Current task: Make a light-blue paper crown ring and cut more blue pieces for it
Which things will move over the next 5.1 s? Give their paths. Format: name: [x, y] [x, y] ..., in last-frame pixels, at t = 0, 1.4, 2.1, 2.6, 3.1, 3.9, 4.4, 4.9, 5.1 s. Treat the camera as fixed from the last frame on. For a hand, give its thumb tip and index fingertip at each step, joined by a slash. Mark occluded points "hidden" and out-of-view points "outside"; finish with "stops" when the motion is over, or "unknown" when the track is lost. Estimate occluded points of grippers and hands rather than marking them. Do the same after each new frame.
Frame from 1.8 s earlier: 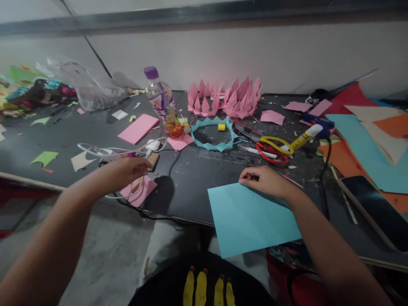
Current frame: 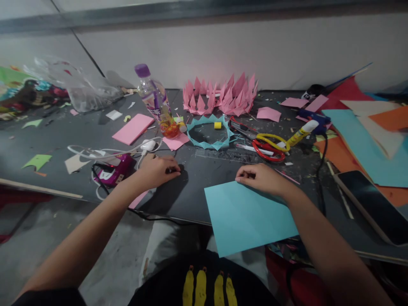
light-blue paper sheet: [249, 217] [249, 216] [249, 216] [249, 216] [249, 217] [242, 216] [232, 207] [239, 200] [245, 193]
left hand: [178, 172]/[179, 173] [161, 175]/[163, 178] [184, 161]/[181, 164] [184, 161]/[183, 162] [181, 155]/[178, 155] [227, 184]/[227, 184] [230, 171]/[232, 174] [221, 169]/[224, 173] [202, 153]/[202, 159]
right hand: [237, 180]/[237, 182] [237, 180]/[237, 182] [238, 180]/[237, 183] [237, 181]/[237, 182] [237, 181]/[237, 182] [236, 181]/[236, 181] [239, 174]/[237, 178] [246, 173]/[245, 178] [255, 168]/[255, 173]

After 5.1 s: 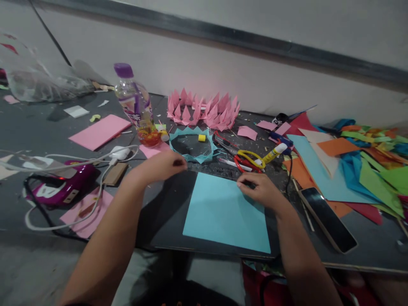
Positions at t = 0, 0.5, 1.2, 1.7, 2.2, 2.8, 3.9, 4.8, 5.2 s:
light-blue paper sheet: [228, 212] [219, 221] [203, 213] [203, 166] [236, 158] [231, 174] [225, 198] [223, 202] [222, 203]
left hand: [185, 167]/[184, 173] [213, 183]/[214, 182] [205, 176]/[206, 182] [184, 142]/[183, 148] [207, 162]/[204, 165] [223, 177]/[225, 172] [197, 183]/[206, 182] [201, 223]/[204, 189] [201, 223]/[203, 192]
right hand: [237, 185]/[237, 190] [227, 189]/[225, 192] [232, 188]/[233, 195] [255, 171]/[245, 181] [247, 170]/[244, 167] [242, 172]/[239, 166] [244, 189]/[229, 184] [246, 196]/[230, 195] [250, 217]/[236, 214]

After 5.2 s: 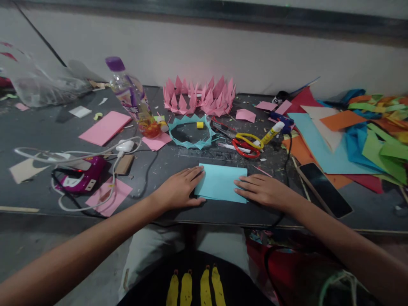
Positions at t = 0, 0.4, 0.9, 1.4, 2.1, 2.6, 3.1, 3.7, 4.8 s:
light-blue paper sheet: [221, 183] [222, 182] [223, 183] [224, 183] [219, 182] [221, 184] [224, 182] [220, 187] [214, 188]
left hand: [203, 201]/[204, 175] [203, 200]/[205, 184] [204, 202]/[206, 187] [203, 196]/[205, 182] [204, 195]/[209, 176] [203, 195]/[208, 175] [204, 198]/[205, 173] [198, 164]/[204, 164] [203, 169]/[204, 170]
right hand: [248, 193]/[235, 191] [250, 193]/[236, 191] [251, 192]/[237, 192] [251, 192]/[237, 192] [229, 179]/[220, 170] [233, 178]/[220, 165] [247, 175]/[243, 168] [208, 167]/[207, 169] [206, 168]/[206, 167]

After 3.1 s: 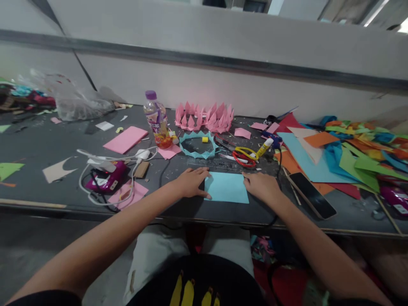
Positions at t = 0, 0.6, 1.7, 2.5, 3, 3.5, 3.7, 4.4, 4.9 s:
light-blue paper sheet: [226, 187] [224, 189] [220, 188] [220, 187] [219, 183] [212, 177] [212, 174] [216, 185] [218, 180]
left hand: [209, 199]/[210, 178] [205, 169]/[210, 170] [210, 172]/[210, 174] [210, 169]/[211, 172] [209, 167]/[207, 171] [201, 158]/[200, 166] [199, 154]/[194, 163] [210, 168]/[209, 170] [207, 163]/[206, 169]
right hand: [246, 180]/[242, 175] [213, 173]/[212, 175] [212, 172]/[212, 172] [212, 170]/[212, 171] [215, 167]/[213, 169] [222, 163]/[221, 166] [227, 161]/[227, 165] [223, 160]/[221, 157] [223, 160]/[223, 163]

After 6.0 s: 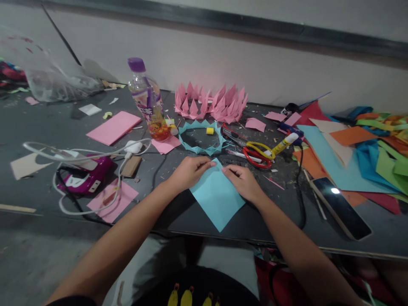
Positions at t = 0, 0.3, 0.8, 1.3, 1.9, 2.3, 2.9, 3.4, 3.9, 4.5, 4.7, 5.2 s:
light-blue paper sheet: [217, 195] [219, 205] [209, 189] [218, 163] [221, 195] [225, 194] [223, 200] [222, 202] [223, 201] stops
left hand: [215, 165]/[209, 175] [216, 170]/[212, 174] [203, 153]/[194, 161] [201, 148]/[199, 152] [214, 166]/[204, 176] [214, 167]/[205, 175] [211, 172]/[207, 178] [206, 175]/[206, 179] [208, 174]/[208, 179] [215, 173]/[208, 179] [214, 172]/[209, 178] [211, 170]/[206, 178]
right hand: [221, 170]/[221, 178] [218, 177]/[226, 187] [222, 173]/[230, 184] [240, 156]/[240, 166] [232, 165]/[228, 170] [229, 165]/[232, 173] [225, 172]/[230, 179] [223, 174]/[227, 180] [224, 173]/[228, 179] stops

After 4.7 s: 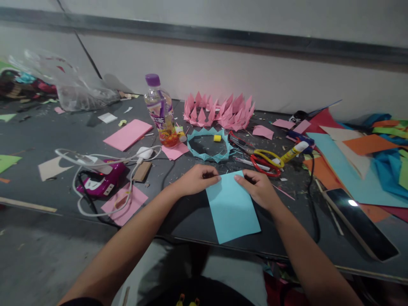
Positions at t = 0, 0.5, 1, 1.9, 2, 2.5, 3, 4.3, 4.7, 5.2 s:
light-blue paper sheet: [231, 207] [231, 206] [226, 205] [229, 204] [229, 203] [232, 203] [230, 208] [224, 215] [221, 205] [218, 191]
left hand: [222, 179]/[217, 185] [219, 177]/[214, 185] [215, 173]/[213, 178] [222, 174]/[219, 178] [220, 171]/[217, 177] [223, 175]/[221, 181] [225, 176]/[219, 185] [225, 176]/[217, 183] [221, 168]/[215, 177] [212, 157]/[207, 165]
right hand: [233, 178]/[238, 186] [232, 178]/[237, 186] [232, 179]/[236, 187] [234, 177]/[236, 183] [234, 176]/[237, 183] [238, 171]/[244, 184] [235, 174]/[235, 182] [224, 183]/[235, 195] [224, 183]/[232, 196] [230, 178]/[236, 192]

